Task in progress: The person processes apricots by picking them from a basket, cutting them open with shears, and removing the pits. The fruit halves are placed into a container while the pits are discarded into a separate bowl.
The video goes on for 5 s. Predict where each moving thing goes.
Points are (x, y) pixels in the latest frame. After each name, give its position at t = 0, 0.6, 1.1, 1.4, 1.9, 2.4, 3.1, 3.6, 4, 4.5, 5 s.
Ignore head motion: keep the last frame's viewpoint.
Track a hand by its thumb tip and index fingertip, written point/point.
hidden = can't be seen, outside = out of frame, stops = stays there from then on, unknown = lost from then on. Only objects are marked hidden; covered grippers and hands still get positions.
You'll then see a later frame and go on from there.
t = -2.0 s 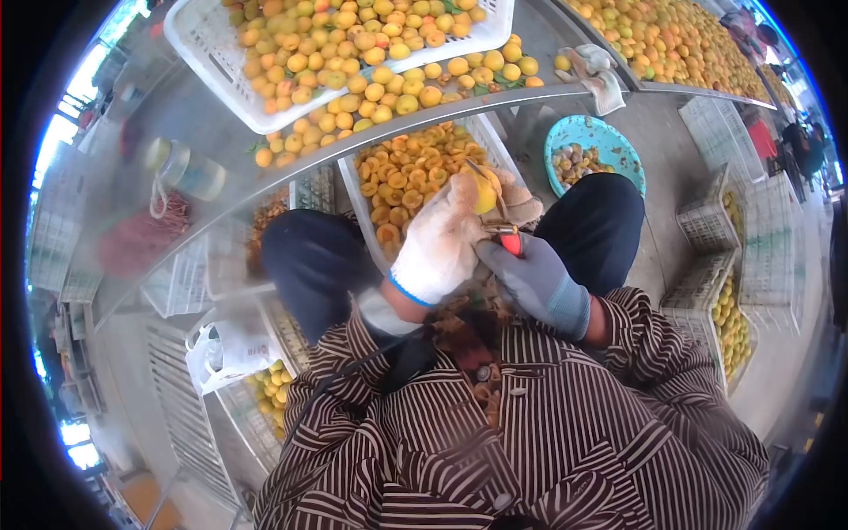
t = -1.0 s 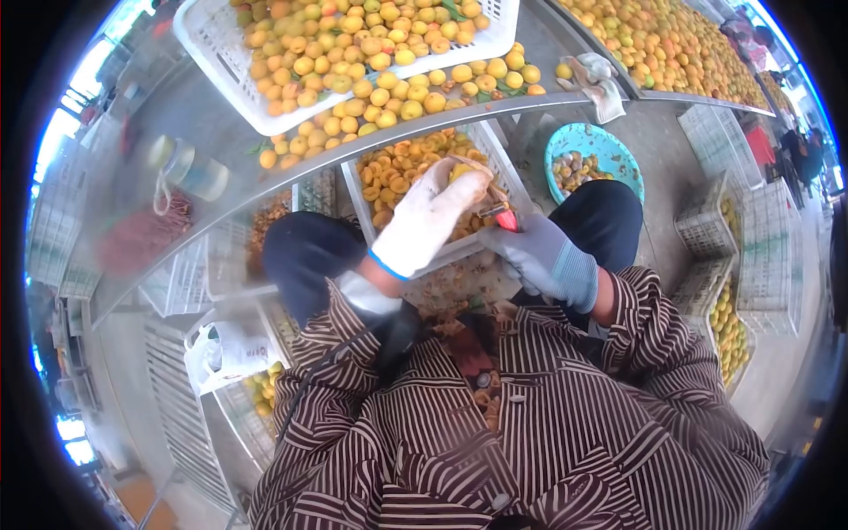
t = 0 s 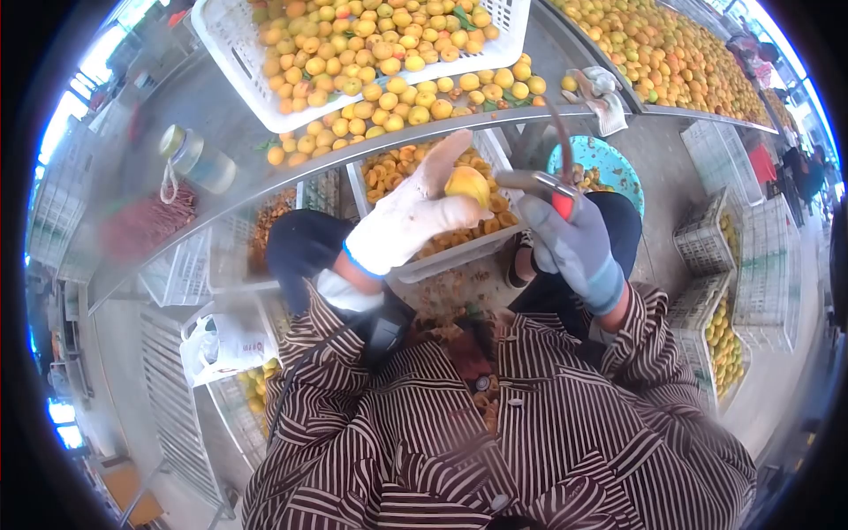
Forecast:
red-handled curved pitting knife: (563, 199) (554, 197) (590, 184) (572, 200) (565, 189) (569, 168) (541, 164) (552, 154) (532, 135) (574, 133) (619, 68)
yellow apricot: (466, 188) (511, 196) (545, 184) (529, 183) (543, 172) (528, 164) (510, 155) (522, 140) (491, 147) (462, 155) hidden
left hand: (470, 199)/(466, 147) (517, 225)/(510, 156) (485, 230)/(493, 190) (518, 171)/(512, 165) (529, 163)/(536, 146) (539, 161)/(549, 128) (496, 119)/(503, 132) (520, 129)/(521, 98) (501, 130)/(501, 103) (475, 149)/(468, 150) (463, 100)/(456, 73)
right hand: (519, 209)/(503, 196) (531, 202)/(507, 205) (569, 190)/(529, 178) (533, 209)/(524, 153) (536, 191)/(534, 157) (555, 171)/(531, 160) (509, 173)/(508, 136) (530, 153)/(510, 136) (519, 135)/(500, 150) (549, 136)/(534, 130) (606, 57)/(592, 56)

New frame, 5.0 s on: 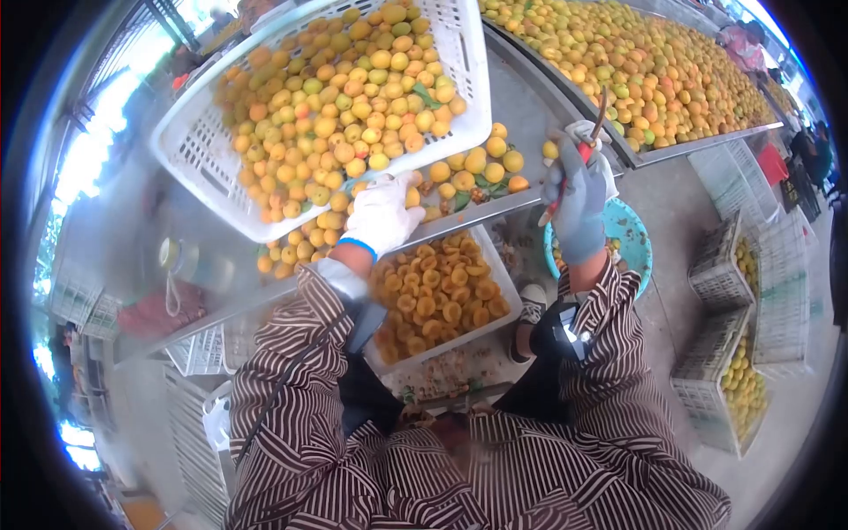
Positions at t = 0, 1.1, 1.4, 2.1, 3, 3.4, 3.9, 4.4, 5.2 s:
red-handled curved pitting knife: (586, 148) (646, 150) (633, 150) (396, 197) (406, 212) (421, 204) (422, 188) (425, 216) (423, 222)
yellow apricot: hidden hidden (522, 115) (345, 197) (371, 204) (391, 199) (357, 179) (360, 194) (358, 190)
left hand: (419, 211)/(411, 178) (512, 132)/(505, 128) (522, 125)/(514, 107) (348, 210)/(353, 179) (384, 218)/(378, 190) (403, 211)/(394, 186) (343, 179)/(373, 164) (372, 198)/(366, 179) (358, 195)/(362, 177)
right hand: (567, 139)/(552, 137) (635, 141)/(616, 133) (617, 144)/(601, 141) (380, 213)/(385, 217) (396, 222)/(401, 211) (408, 222)/(411, 219) (404, 208)/(403, 219) (405, 229)/(412, 231) (404, 234)/(416, 240)

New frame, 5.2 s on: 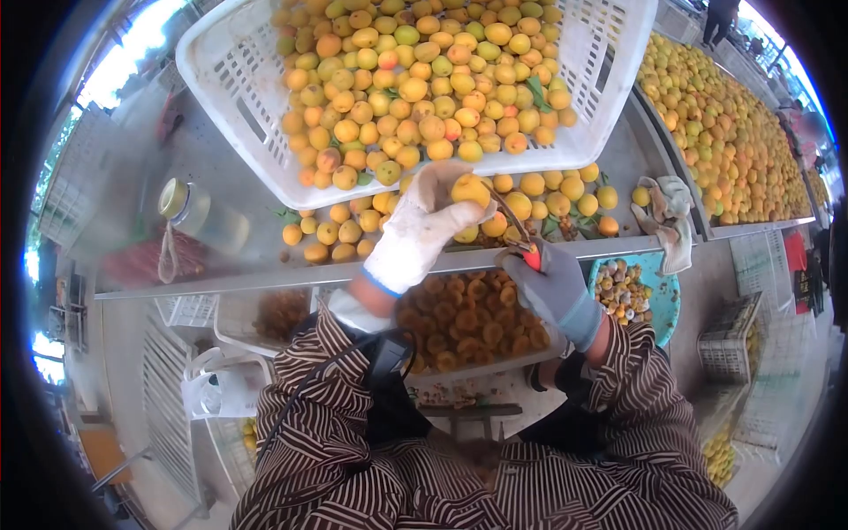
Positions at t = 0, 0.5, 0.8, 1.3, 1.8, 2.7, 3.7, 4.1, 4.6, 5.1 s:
red-handled curved pitting knife: (530, 253) (524, 254) (518, 258) (515, 254) (514, 251) (510, 250) (531, 228) (532, 211) (539, 191) (537, 198)
yellow apricot: (470, 193) (468, 197) (467, 198) (464, 200) (474, 201) (490, 203) (500, 216) (499, 201) (497, 207) (495, 231)
left hand: (475, 204)/(473, 175) (474, 219)/(469, 176) (475, 217)/(474, 180) (473, 200)/(486, 183) (464, 187)/(485, 192) (467, 184)/(496, 198) (484, 200)/(494, 183) (492, 200)/(493, 164) (477, 196)/(498, 201) (488, 202)/(510, 213)
right hand: (505, 262)/(512, 270) (504, 260)/(516, 264) (497, 266)/(508, 266) (491, 275)/(500, 270) (491, 269)/(493, 273) (485, 260)/(492, 264) (496, 227)/(492, 207) (513, 201)/(490, 210) (531, 189)/(519, 214) (517, 201)/(503, 215)

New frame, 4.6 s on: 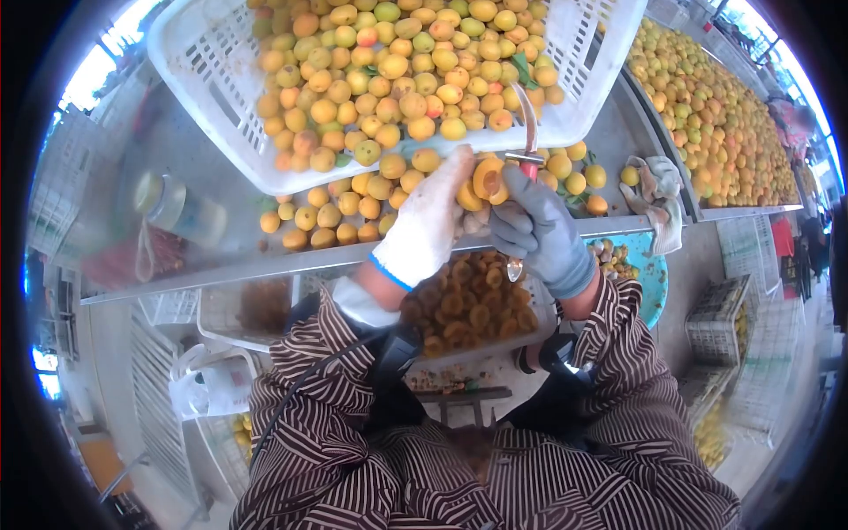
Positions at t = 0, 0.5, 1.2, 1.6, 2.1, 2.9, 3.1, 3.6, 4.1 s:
red-handled curved pitting knife: (529, 167) (526, 175) (643, 162) (621, 162) (607, 157) (537, 202) (560, 211) (646, 195) (625, 199)
yellow apricot: (484, 184) (482, 210) (532, 224) (531, 223) (523, 233) (490, 219) (499, 229) (483, 285) hidden
left hand: (462, 173)/(484, 179) (474, 180)/(497, 191) (527, 215)/(523, 212) (521, 209)/(520, 209) (514, 230)/(518, 218) (497, 212)/(500, 186) (493, 231)/(510, 193) (493, 280)/(478, 279) (507, 254)/(503, 267)
right hand: (520, 165)/(507, 192) (505, 177)/(490, 193) (619, 142)/(581, 147) (594, 143)/(569, 164) (570, 153)/(552, 167) (508, 213)/(505, 183) (524, 208)/(533, 184) (613, 185)/(609, 182) (594, 207)/(600, 200)

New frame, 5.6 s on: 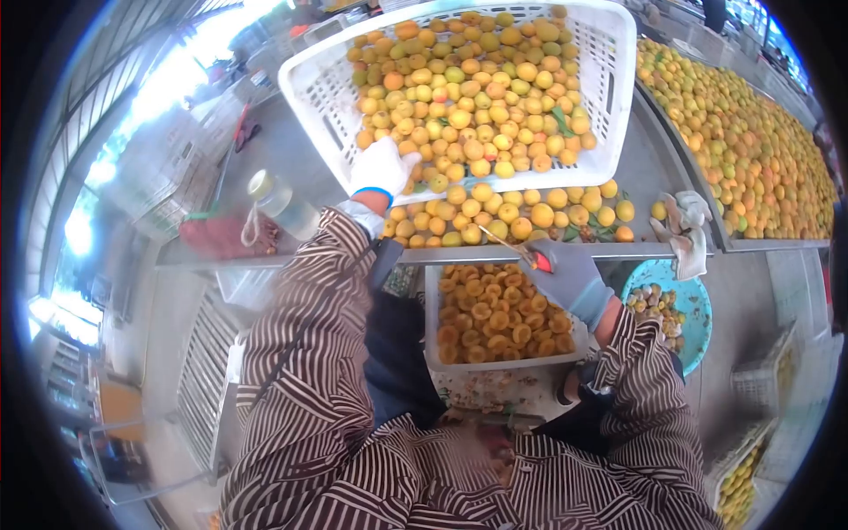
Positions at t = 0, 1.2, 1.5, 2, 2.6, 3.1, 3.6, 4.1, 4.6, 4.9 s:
red-handled curved pitting knife: (538, 260) (533, 232) (519, 229) (523, 233) (500, 230) (523, 241) (517, 249) (516, 253) (515, 256) (512, 259)
yellow apricot: hidden (487, 213) (484, 217) (482, 219) (477, 224) (466, 200) (468, 197) (475, 203) stops
left hand: (420, 159)/(391, 150) (498, 228)/(502, 207) (496, 232)/(494, 211) (495, 231)/(486, 211) (487, 233)/(488, 216) (453, 191)/(478, 187) (459, 199)/(481, 186) (477, 214)/(477, 188) (456, 191)/(482, 191) (455, 188)/(489, 192)
right hand: (527, 268)/(531, 253) (516, 239)/(516, 233) (504, 234)/(510, 232) (503, 238)/(509, 227) (486, 253)/(477, 261) (499, 249)/(501, 253) (498, 256)/(502, 266) (495, 261)/(502, 265) (496, 261)/(508, 268) (491, 264)/(501, 271)

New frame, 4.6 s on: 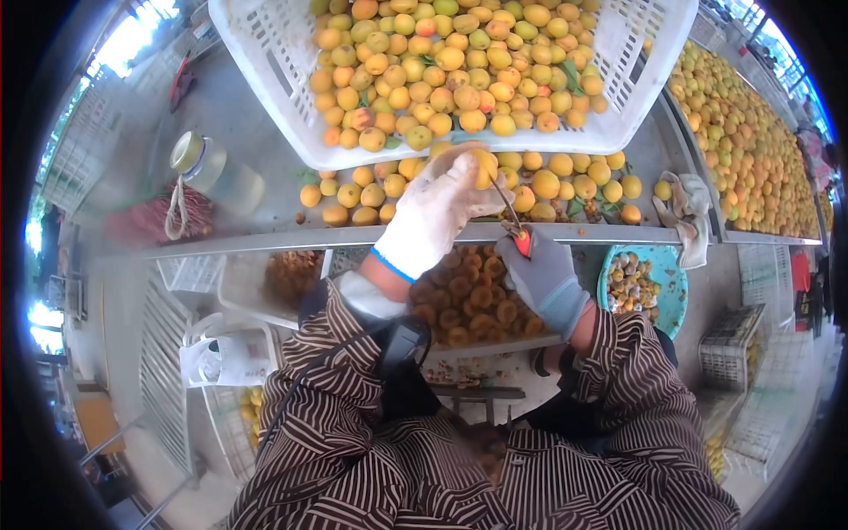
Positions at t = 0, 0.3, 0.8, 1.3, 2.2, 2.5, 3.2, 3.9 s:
red-handled curved pitting knife: (521, 237) (516, 240) (523, 233) (513, 235) (543, 211) (540, 209) (566, 201) (650, 167)
yellow apricot: (480, 168) (484, 176) (482, 171) (498, 185) (507, 207) (513, 198) (523, 188) (538, 215)
left hand: (463, 156)/(490, 156) (460, 152)/(504, 160) (491, 178)/(482, 154) (470, 163)/(514, 188) (489, 183)/(509, 190) (492, 181)/(497, 168) (477, 156)/(511, 170) (525, 188)/(544, 218)
right hand: (498, 243)/(509, 250) (492, 247)/(501, 254) (494, 243)/(495, 252) (487, 239)/(489, 247) (509, 220)/(507, 191) (505, 213)/(500, 192) (579, 178)/(544, 200) (635, 149)/(595, 156)

